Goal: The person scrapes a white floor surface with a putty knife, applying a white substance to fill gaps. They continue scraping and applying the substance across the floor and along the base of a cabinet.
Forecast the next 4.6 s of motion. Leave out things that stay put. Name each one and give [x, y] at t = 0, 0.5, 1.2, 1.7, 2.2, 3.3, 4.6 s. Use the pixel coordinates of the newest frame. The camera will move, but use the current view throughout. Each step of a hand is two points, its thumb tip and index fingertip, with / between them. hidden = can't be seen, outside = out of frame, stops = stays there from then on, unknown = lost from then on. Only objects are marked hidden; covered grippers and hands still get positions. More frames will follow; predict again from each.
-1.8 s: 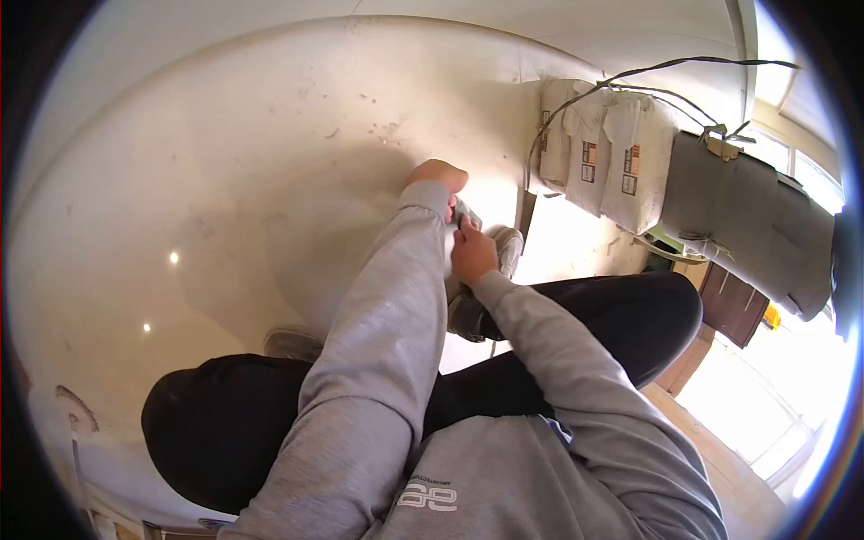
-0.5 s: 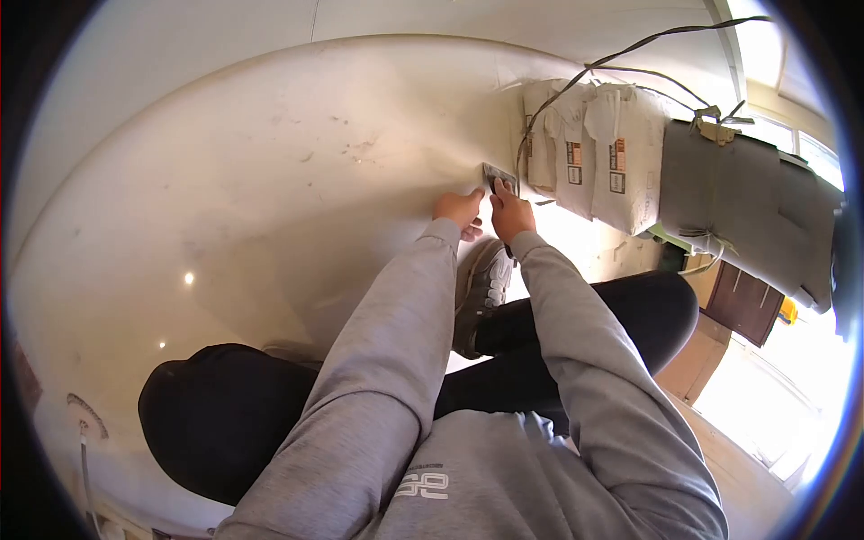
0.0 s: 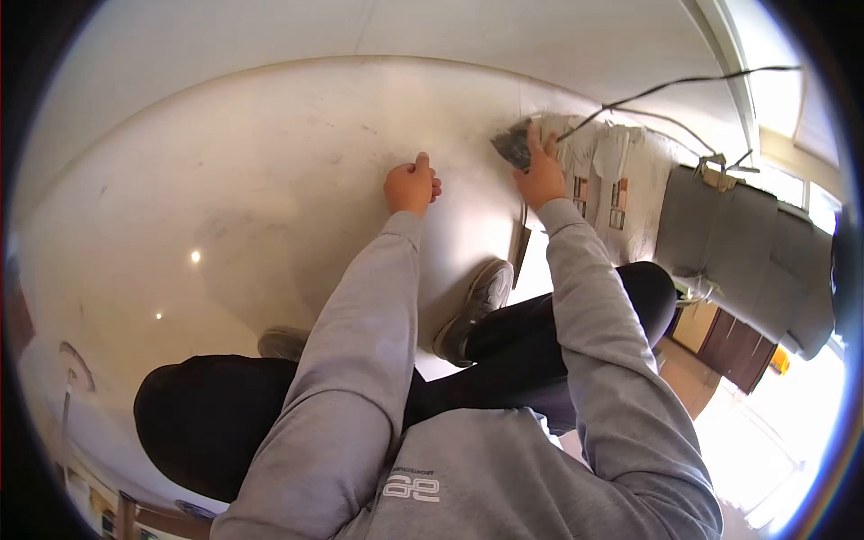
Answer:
metal putty knife with black handle: [517, 146] hidden hidden [499, 138] [477, 174] [472, 167] [466, 140]
left hand: [426, 150]/[434, 173] [368, 127]/[384, 144] [401, 87]/[408, 104] [408, 84]/[417, 108] [469, 168]/[468, 188] [462, 163]/[458, 175] [456, 138]/[460, 149]
right hand: [523, 155]/[526, 129] [436, 168]/[439, 167] [469, 146]/[474, 143] [492, 149]/[503, 156] [469, 180]/[485, 167] [467, 184]/[479, 160] [463, 154]/[473, 135]

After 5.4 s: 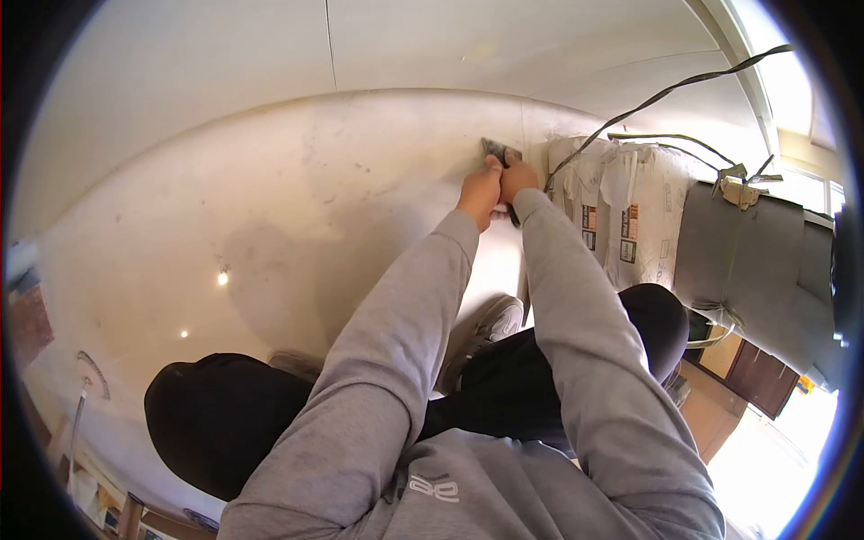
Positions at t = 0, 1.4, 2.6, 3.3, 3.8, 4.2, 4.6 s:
metal putty knife with black handle: [504, 157] [506, 147] [524, 123] [532, 121] [411, 133] [501, 157] [488, 154]
left hand: [498, 162]/[507, 173] [506, 169]/[516, 172] [499, 171]/[499, 166] [410, 103]/[420, 101] [335, 135]/[342, 132] [443, 181]/[443, 178] [484, 198]/[490, 199]
right hand: [487, 156]/[507, 149] [488, 149]/[507, 146] [514, 125]/[529, 134] [516, 133]/[519, 133] [398, 142]/[407, 133] [496, 172]/[504, 157] [480, 165]/[486, 152]

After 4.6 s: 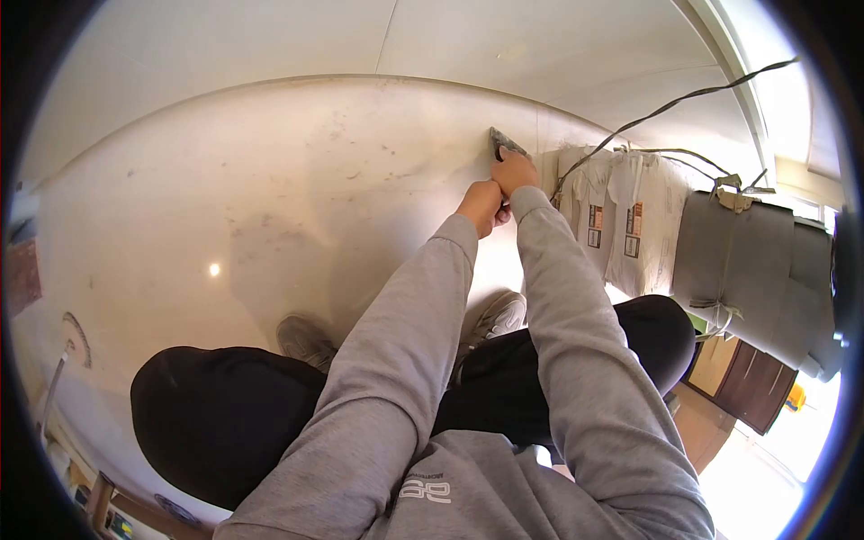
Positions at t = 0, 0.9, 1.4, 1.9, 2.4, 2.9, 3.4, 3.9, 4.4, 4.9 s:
metal putty knife with black handle: [506, 150] [529, 125] [534, 119] [537, 126] [535, 126] [540, 113] [531, 129] [517, 121] [485, 150] [456, 178]
left hand: [500, 188]/[507, 190] [568, 170]/[568, 159] [554, 170]/[557, 163] [560, 150]/[569, 150] [569, 152]/[575, 155] [567, 154]/[576, 157] [561, 163]/[565, 162] [541, 173]/[551, 168] [520, 189]/[527, 182] [488, 221]/[497, 213]
right hand: [498, 160]/[503, 151] [523, 129]/[528, 122] [530, 126]/[533, 118] [531, 132]/[535, 121] [531, 135]/[537, 121] [532, 119]/[537, 116] [530, 138]/[535, 125] [512, 127]/[516, 122] [486, 163]/[487, 147] [458, 196]/[453, 175]

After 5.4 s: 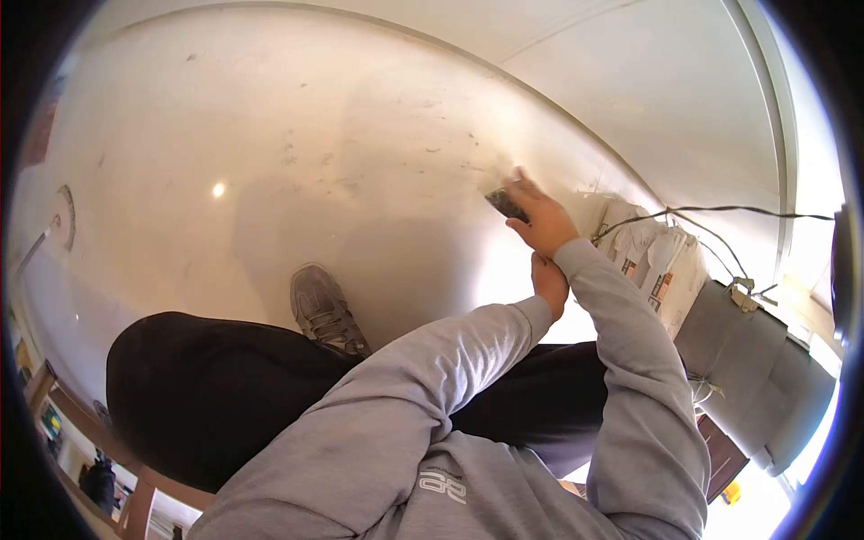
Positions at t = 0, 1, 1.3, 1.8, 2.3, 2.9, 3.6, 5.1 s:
metal putty knife with black handle: [509, 204] [377, 194] [382, 184] [434, 152] [414, 159] [515, 196] [515, 200] [482, 208]
left hand: [549, 247]/[552, 244] [562, 289]/[558, 294] [560, 280]/[554, 280] [493, 230]/[498, 238] [534, 269]/[537, 275] [538, 278]/[535, 283] [526, 266]/[527, 269] [481, 210]/[494, 221]
right hand: [512, 223]/[507, 187] [387, 205]/[406, 194] [395, 191]/[403, 160] [442, 167]/[444, 129] [417, 170]/[436, 150] [514, 207]/[538, 199] [508, 206]/[529, 200] [486, 215]/[499, 185]

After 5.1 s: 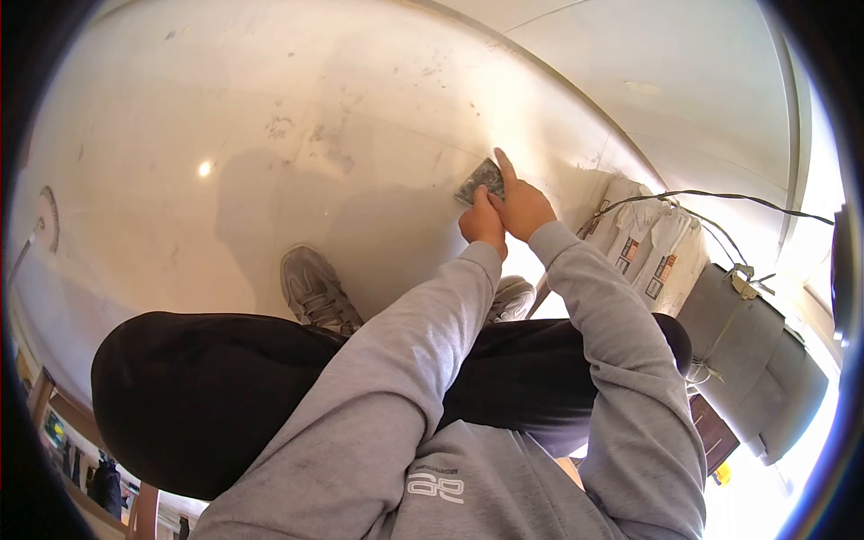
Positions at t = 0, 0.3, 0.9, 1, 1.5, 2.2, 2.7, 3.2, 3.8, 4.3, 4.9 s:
metal putty knife with black handle: [483, 184] [479, 175] [494, 151] [485, 135] [472, 131] [470, 118] [467, 115] [528, 115] [396, 82] [513, 76] [485, 81]
left hand: [482, 186]/[495, 197] [472, 177]/[486, 189] [487, 151]/[502, 160] [482, 139]/[495, 146] [461, 125]/[473, 131] [467, 116]/[474, 129] [468, 117]/[466, 129] [523, 118]/[530, 133] [500, 132]/[514, 139] [515, 79]/[522, 93] [477, 79]/[479, 94]
right hand: [488, 192]/[501, 160] [483, 183]/[486, 165] [498, 160]/[500, 141] [490, 147]/[493, 128] [473, 130]/[477, 122] [477, 124]/[476, 117] [474, 118]/[474, 113] [530, 120]/[546, 94] [399, 88]/[402, 56] [516, 81]/[520, 69] [495, 112]/[494, 83]

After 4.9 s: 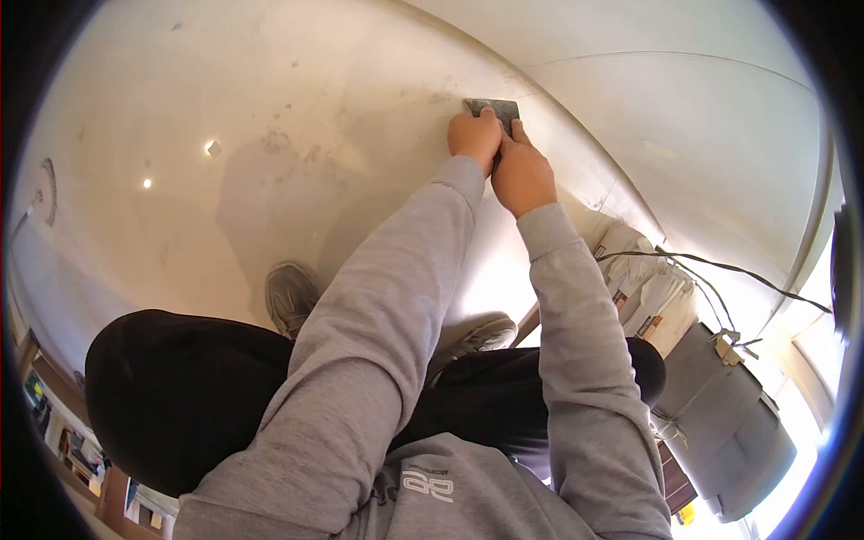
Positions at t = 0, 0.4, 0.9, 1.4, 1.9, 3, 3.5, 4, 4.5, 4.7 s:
metal putty knife with black handle: [495, 113] [502, 109] [509, 105] [512, 104] [516, 88] [519, 96] [519, 88] [523, 85] [525, 95] [520, 81]
left hand: [488, 108]/[488, 124] [503, 118]/[508, 122] [501, 104]/[503, 108] [508, 106]/[509, 113] [515, 102]/[515, 112] [516, 94]/[511, 104] [521, 94]/[524, 101] stops
right hand: [500, 150]/[504, 118] [510, 149]/[516, 146] [508, 134]/[514, 138] [516, 133]/[520, 140] [511, 133]/[517, 142] [516, 116]/[517, 125] [520, 117]/[528, 124] [521, 116]/[524, 129] [525, 120]/[530, 126] [519, 105]/[525, 117]

